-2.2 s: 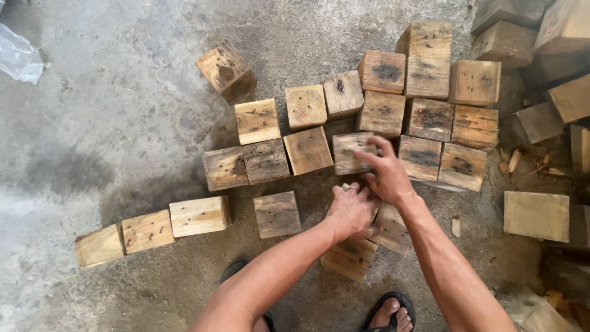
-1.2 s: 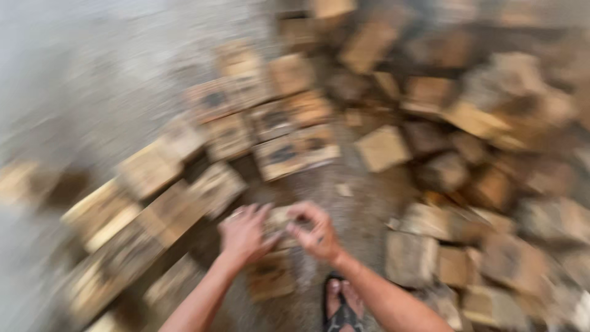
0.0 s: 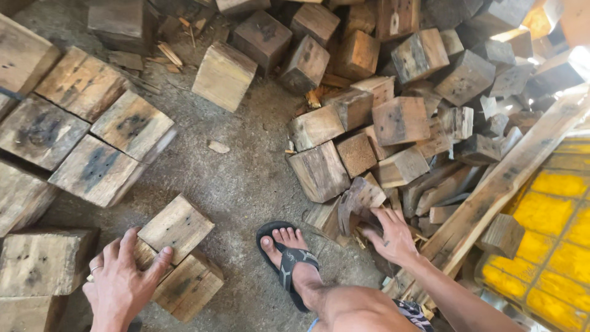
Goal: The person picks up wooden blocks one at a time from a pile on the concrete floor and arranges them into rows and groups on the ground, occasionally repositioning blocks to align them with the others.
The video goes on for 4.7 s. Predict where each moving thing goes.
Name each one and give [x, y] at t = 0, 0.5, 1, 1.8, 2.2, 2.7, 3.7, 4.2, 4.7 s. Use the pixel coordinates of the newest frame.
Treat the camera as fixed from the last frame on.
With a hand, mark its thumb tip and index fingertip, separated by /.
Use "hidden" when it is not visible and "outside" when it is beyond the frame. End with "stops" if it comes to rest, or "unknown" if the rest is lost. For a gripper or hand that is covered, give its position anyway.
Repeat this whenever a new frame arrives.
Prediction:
whitish cracked wooden block: [140, 258] [141, 261] [141, 259] [145, 252] [153, 244] [151, 245] [142, 254] stops
yellowish wooden block with orange knot: hidden hidden hidden [387, 165] [231, 175] [221, 181] [216, 185] stops
brown wooden block with seam and dark spot: [188, 287] [188, 287] [188, 287] [188, 287] [188, 287] [188, 287] [188, 287] [197, 271] [199, 268]
dark metal pry bar: [361, 210] [421, 231] [418, 245] [418, 245] hidden hidden hidden hidden hidden
left hand: [168, 253]/[133, 229] [168, 256]/[133, 232] [166, 254]/[129, 229] [176, 247]/[139, 224] [179, 238]/[143, 217] [180, 238]/[142, 217] [163, 275]/[140, 246] [218, 297]/[203, 259] [220, 302]/[164, 300]
right hand: [367, 232]/[372, 209] [418, 238]/[429, 228] [345, 229]/[361, 195] [403, 201]/[415, 142] [269, 190]/[243, 131] [237, 209]/[219, 145] [254, 194]/[252, 143] [252, 201]/[240, 173] [240, 276]/[219, 241]

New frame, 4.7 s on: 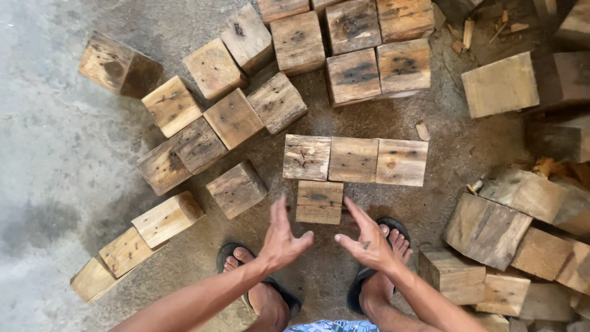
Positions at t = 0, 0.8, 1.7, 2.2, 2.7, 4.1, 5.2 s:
gray wooden block: [237, 190] [237, 190] [237, 190] [237, 190] [237, 190] [237, 190] [265, 164]
whitish cracked wooden block: [306, 157] [306, 157] [307, 153] [315, 154] [159, 217] [46, 226] [46, 226]
tan wooden block with nail holes: [353, 160] [353, 160] [356, 158] [361, 157] [212, 202] [67, 193] [67, 193]
yellowish wooden block with orange knot: [401, 162] [401, 162] [403, 162] [339, 170] [253, 181] [91, 158] [91, 158]
brown wooden block with seam and dark spot: [319, 202] [380, 214] [465, 154] stops
left hand: [310, 237]/[281, 197] [364, 265]/[350, 209] [323, 174]/[343, 129] [341, 180]/[354, 136] [218, 230]/[200, 165] [122, 269]/[68, 272] [273, 188]/[248, 147]
right hand: [338, 237]/[348, 199] [382, 249]/[408, 206] [406, 188]/[435, 137] [374, 155]/[377, 103] unknown

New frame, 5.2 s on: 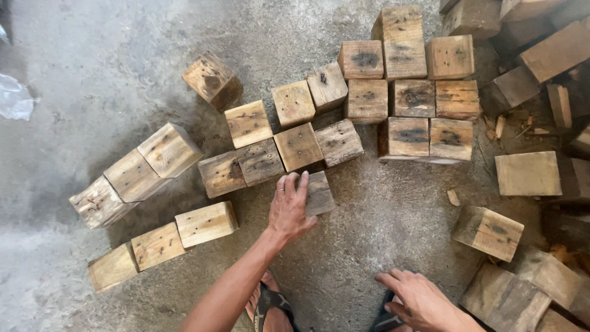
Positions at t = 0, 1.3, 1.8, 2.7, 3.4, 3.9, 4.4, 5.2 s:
gray wooden block: [314, 194] [315, 184] [338, 224] [323, 218] stops
pale yellow angled wooden block: [112, 267] [112, 267] [112, 267] [112, 267] [112, 267] [108, 249] [124, 260] outside
golden speckled wooden block: [158, 246] [158, 246] [158, 246] [158, 246] [158, 246] [158, 246] [157, 243] outside
long cream wooden block: [206, 224] [206, 224] [206, 224] [206, 224] [206, 224] [206, 224] [203, 220] [191, 298]
yellow wooden block with brown streak: [249, 124] [249, 124] [249, 124] [256, 116] [257, 109] stops
left hand: [313, 219]/[302, 174] [318, 209]/[289, 187] [324, 242]/[309, 215] [269, 113]/[228, 99] [234, 179]/[201, 147] [132, 231]/[104, 236] [145, 249]/[131, 244] [148, 289]/[128, 289]
right hand: [392, 309]/[377, 278] [347, 208]/[354, 177] [351, 259]/[360, 214] [320, 193]/[320, 164] [342, 187]/[345, 160] [302, 231]/[291, 200] [228, 234]/[237, 196] [252, 241]/[246, 216]

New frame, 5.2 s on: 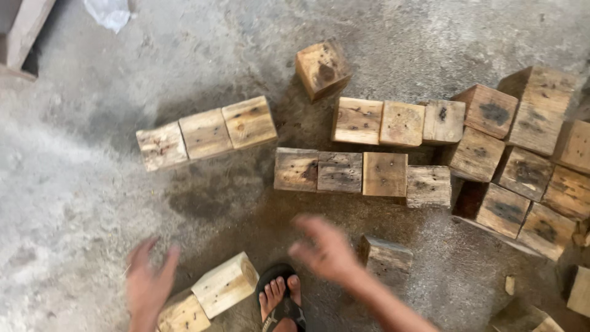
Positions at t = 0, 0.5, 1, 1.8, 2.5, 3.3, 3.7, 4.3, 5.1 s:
gray wooden block: [387, 261] [387, 261] [387, 261] [387, 261] [387, 261] [415, 253] [410, 255] [417, 247] hidden
pale yellow angled wooden block: [150, 296] outside outside outside outside outside outside outside [147, 331]
long cream wooden block: [224, 285] [224, 285] [224, 285] [224, 285] [231, 279] [363, 235] [347, 231] [369, 221] [360, 223]
brown wooden block with dark knot: [296, 170] [290, 172] [179, 199] [177, 182] [174, 187] stops
dark gray rough wooden block: [339, 172] [333, 174] [221, 190] [218, 173] [215, 177] stops
smooth brown wooden block: [384, 174] [376, 174] [261, 179] [259, 162] stops
left hand: [175, 249]/[153, 239] [298, 182]/[267, 167] [193, 204]/[156, 198] [197, 190]/[152, 185] [238, 291]/[208, 242] [348, 251]/[379, 217] [357, 239]/[362, 209] [207, 324]/[193, 263] outside/[162, 298]
right hand: [296, 250]/[299, 221] [366, 197]/[394, 153] [269, 202]/[280, 156] [266, 185]/[279, 144] [378, 288]/[375, 226] [406, 275]/[430, 233] [403, 276]/[426, 235] [417, 269]/[438, 228] [371, 249]/[370, 204]

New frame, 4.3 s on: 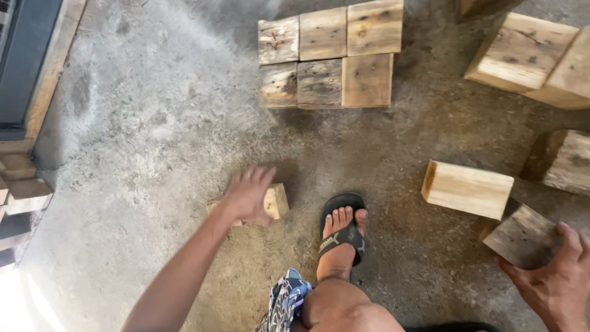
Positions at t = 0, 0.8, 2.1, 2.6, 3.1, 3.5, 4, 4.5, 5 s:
pale weathered wooden block: [564, 162] [564, 162] [564, 162] [564, 162] [576, 165] [528, 226] [527, 226] [479, 184] [483, 184]
gray wooden block: [523, 237] hidden [521, 236] [521, 236] [541, 259] [555, 256] [563, 263] [518, 213] [533, 219]
pale yellow angled wooden block: [218, 211] [226, 207] [260, 129] [270, 130] stops
golden speckled wooden block: [271, 202] [263, 202] [322, 127] [317, 130] stops
long cream wooden block: [467, 190] [456, 187] [371, 126] stops
left hand: [272, 219]/[273, 166] [251, 228]/[241, 188] [316, 159]/[305, 111] [487, 203]/[520, 157] [520, 188]/[580, 124] [475, 225]/[551, 199] [493, 249]/[568, 218] [457, 213]/[515, 169] [465, 219]/[515, 172]
right hand: [509, 262]/[568, 226] [460, 216]/[484, 165] [383, 160]/[400, 121] [490, 271]/[551, 226] [527, 287]/[588, 249] [532, 281]/outside [531, 283]/outside [495, 238]/[549, 194] [540, 230]/outside

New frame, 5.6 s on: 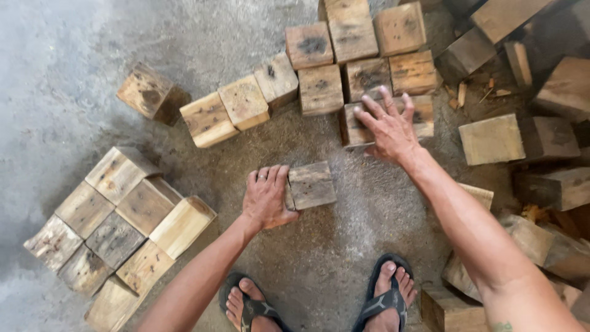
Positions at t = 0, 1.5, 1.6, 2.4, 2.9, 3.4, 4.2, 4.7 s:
gray wooden block: [312, 185] [312, 185] [312, 185] [312, 185] [312, 185] [312, 185] [310, 184] [348, 197]
yellow wooden block with brown streak: [208, 119] [208, 119] [208, 119] [208, 119] [208, 119] [208, 119] [232, 186] [270, 202]
wooden block with blue-black stain: [365, 123] [366, 134] [367, 121] stops
left hand: [297, 214]/[286, 166] [295, 214]/[284, 165] [295, 213]/[285, 165] [296, 215]/[284, 166] [297, 211]/[285, 165] [278, 177]/[254, 130] [225, 205]/[225, 165] [266, 222]/[269, 179]
right hand: [368, 156]/[357, 110] [368, 155]/[355, 124] [372, 142]/[362, 112] [362, 146]/[360, 120] [336, 192]/[341, 155] [327, 205]/[336, 156] [322, 214]/[321, 155] [358, 221]/[353, 173]

